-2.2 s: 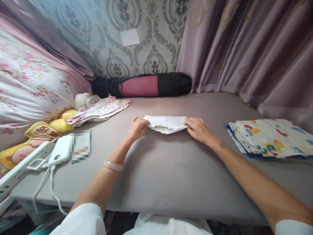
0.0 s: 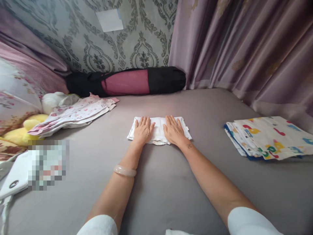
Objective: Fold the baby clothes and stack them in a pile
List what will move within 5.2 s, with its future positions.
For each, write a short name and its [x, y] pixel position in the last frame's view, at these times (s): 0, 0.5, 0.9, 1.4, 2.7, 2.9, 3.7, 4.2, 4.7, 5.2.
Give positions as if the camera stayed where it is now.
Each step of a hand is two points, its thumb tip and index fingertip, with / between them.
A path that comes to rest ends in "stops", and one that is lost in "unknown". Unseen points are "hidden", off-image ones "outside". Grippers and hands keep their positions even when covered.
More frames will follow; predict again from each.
left hand: [154, 124]/[151, 118] [150, 123]/[146, 118] [147, 124]/[144, 119] [142, 124]/[139, 118] [159, 127]/[156, 120] [157, 124]/[155, 119] [134, 115]/[136, 114] [129, 116]/[130, 114] [123, 114]/[126, 114] [112, 113]/[121, 113]
right hand: [165, 125]/[166, 117] [167, 125]/[169, 117] [169, 124]/[171, 118] [175, 124]/[178, 117] [166, 125]/[168, 118] [163, 125]/[166, 118] [149, 124]/[151, 118] [144, 124]/[148, 118] [140, 125]/[144, 118] [133, 126]/[136, 118]

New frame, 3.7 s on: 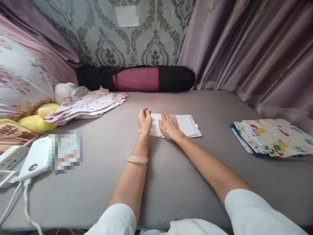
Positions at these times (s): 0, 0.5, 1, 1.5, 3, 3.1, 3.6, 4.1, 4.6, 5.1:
left hand: [148, 110]/[149, 109] [142, 110]/[143, 109] [137, 108]/[139, 108] [128, 106]/[135, 107] [164, 121]/[167, 115] [166, 122]/[169, 116] [170, 123]/[170, 118] [172, 125]/[170, 117] [176, 131]/[170, 117] [169, 121]/[167, 115]
right hand: [161, 119]/[162, 114] [156, 119]/[158, 114] [152, 120]/[155, 114] [145, 120]/[147, 113] [168, 120]/[168, 114] [171, 119]/[171, 114] [172, 121]/[172, 115] [176, 122]/[177, 116] [181, 121]/[183, 115] [176, 122]/[178, 114]

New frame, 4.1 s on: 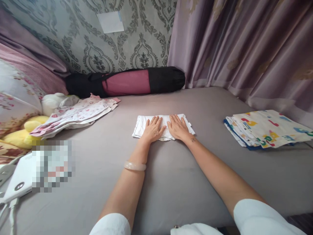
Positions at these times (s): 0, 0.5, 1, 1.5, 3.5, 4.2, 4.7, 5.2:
folded white baby garment: [164, 127] [164, 127] [164, 127] [164, 127] [168, 126] [257, 118] [286, 120] [274, 125]
left hand: [165, 127]/[163, 119] [169, 132]/[163, 119] [161, 122]/[160, 117] [161, 125]/[160, 117] unknown
right hand: [169, 123]/[170, 116] [174, 122]/[176, 115] [168, 123]/[170, 115] [164, 127]/[164, 117] [194, 120]/[195, 124] unknown

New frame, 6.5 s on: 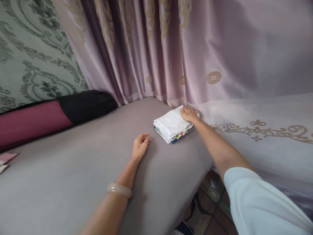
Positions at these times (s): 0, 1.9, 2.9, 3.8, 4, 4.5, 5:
left hand: [150, 138]/[149, 136] [89, 153]/[94, 151] unknown
right hand: [181, 109]/[181, 108] [127, 147]/[129, 138] [115, 156]/[119, 145] [114, 155]/[118, 145] [114, 155]/[118, 145] [115, 152]/[118, 146] [48, 157]/[56, 145]

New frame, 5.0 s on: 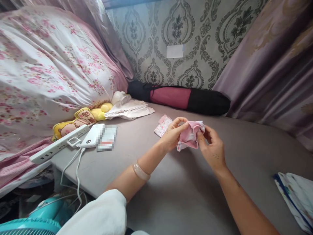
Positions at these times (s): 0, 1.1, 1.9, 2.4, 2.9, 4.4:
pink patterned long-sleeve baby shirt: [187, 134] [206, 134] [222, 140] [225, 114] [212, 123] [195, 184]
left hand: [191, 123]/[187, 123] [179, 126]/[176, 127] [182, 79]/[184, 76] [191, 79]/[183, 79] unknown
right hand: [198, 132]/[199, 126] [239, 113]/[232, 114] outside/[302, 94] [290, 83]/[279, 90] [276, 84]/[266, 92] [246, 125]/[244, 131]

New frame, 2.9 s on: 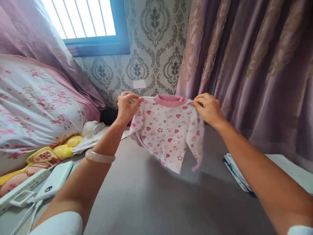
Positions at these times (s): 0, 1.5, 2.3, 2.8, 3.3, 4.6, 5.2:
pink patterned long-sleeve baby shirt: [165, 131] [161, 180] [159, 178] [159, 169] [158, 166] [158, 166] [158, 163]
right hand: [189, 102]/[190, 106] [185, 127]/[187, 131] [174, 143]/[175, 144] [173, 139]/[174, 140] [186, 144]/[191, 150] [201, 145]/[200, 146] [186, 155]/[183, 154]

